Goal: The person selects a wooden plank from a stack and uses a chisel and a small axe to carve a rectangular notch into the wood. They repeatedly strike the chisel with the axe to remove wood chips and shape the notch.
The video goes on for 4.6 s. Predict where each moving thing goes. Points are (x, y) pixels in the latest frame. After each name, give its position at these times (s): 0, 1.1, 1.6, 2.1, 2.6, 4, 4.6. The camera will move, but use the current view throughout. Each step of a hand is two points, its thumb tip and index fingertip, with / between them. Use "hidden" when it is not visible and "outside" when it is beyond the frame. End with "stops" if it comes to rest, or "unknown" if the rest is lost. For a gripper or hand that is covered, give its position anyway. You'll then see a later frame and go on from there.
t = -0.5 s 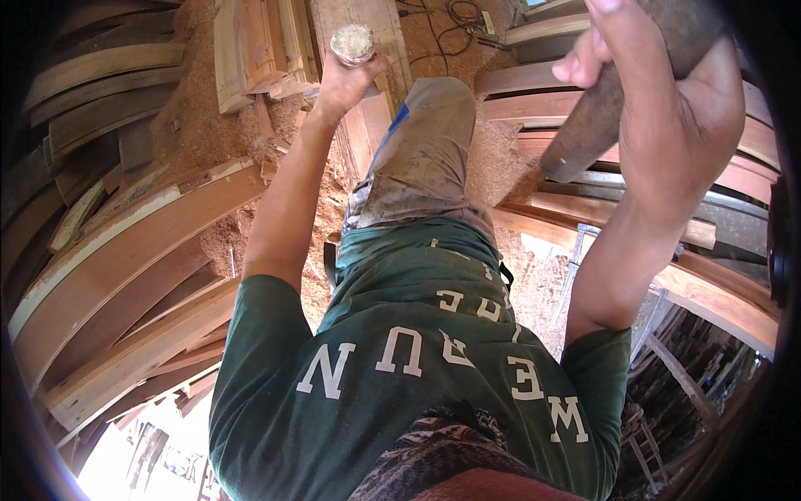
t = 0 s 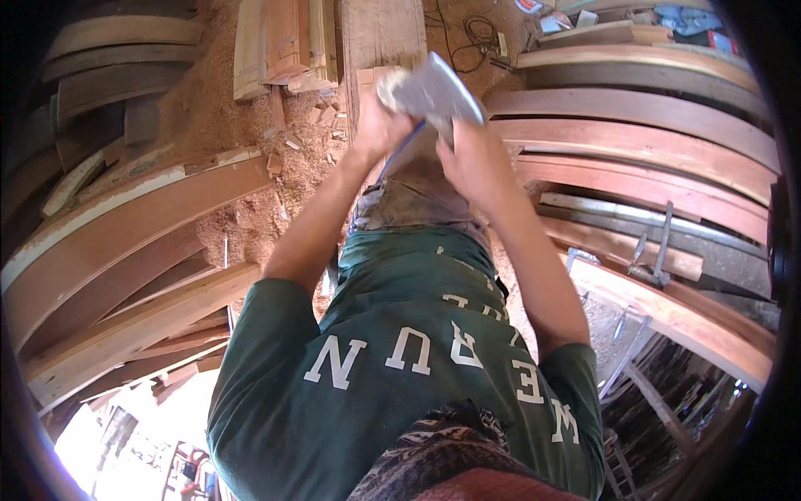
small axe with dark handle: (438, 106) (510, 116) (458, 135) (594, 198) (500, 161) (505, 156) (523, 104)
chisel with frayed wooden handle: (393, 90) (414, 104) (426, 111) (433, 114) (376, 51) (418, 52) (406, 53)
left hand: (426, 107)/(419, 90) (431, 104)/(425, 95) (439, 104)/(432, 95) (435, 117)/(428, 106) (422, 61)/(409, 68) (447, 67)/(431, 70) (437, 69)/(427, 65)
right hand: (444, 148)/(451, 137) (488, 149)/(500, 125) (453, 158)/(468, 152) (475, 148)/(488, 156) (479, 187)/(492, 176) (484, 186)/(496, 171) (492, 140)/(509, 127)

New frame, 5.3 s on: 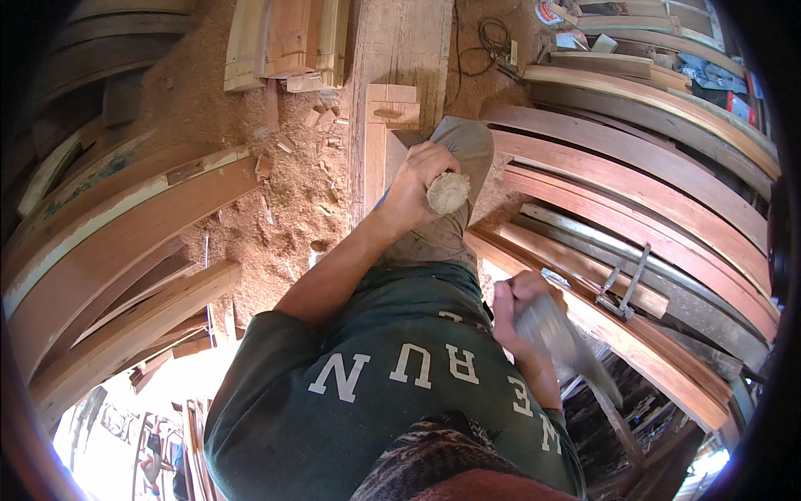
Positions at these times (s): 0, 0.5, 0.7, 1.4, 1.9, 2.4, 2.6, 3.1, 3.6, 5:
small axe with dark handle: (557, 341) (534, 342) (467, 214) (471, 223) (456, 220) (457, 212) (474, 197) (509, 220) hidden (530, 69)
chisel with frayed wooden handle: (447, 192) (450, 182) (450, 174) (290, 102) (302, 140) (311, 165) (314, 173) stops
notched wooden plank: (380, 169) (380, 169) (380, 169) (380, 169) (380, 169) (380, 169) (380, 169) (380, 169) (381, 208) (394, 89)
left hand: (466, 185)/(453, 177) (467, 175)/(457, 167) (461, 177)/(453, 162) (318, 103)/(308, 101) (345, 132)/(327, 120) (346, 141)/(344, 132) (416, 177)/(422, 164) (500, 207)/(500, 188) (407, 212)/(355, 201) (407, 123)/(370, 90)
right hand: (497, 280)/(504, 292) (482, 250)/(493, 250) (471, 225)/(479, 221) (468, 249)/(473, 237) (456, 255)/(463, 242) (453, 249)/(456, 226) (467, 233)/(467, 214) (496, 227)/(497, 230) (527, 254)/(528, 250) (544, 98)/(539, 94)

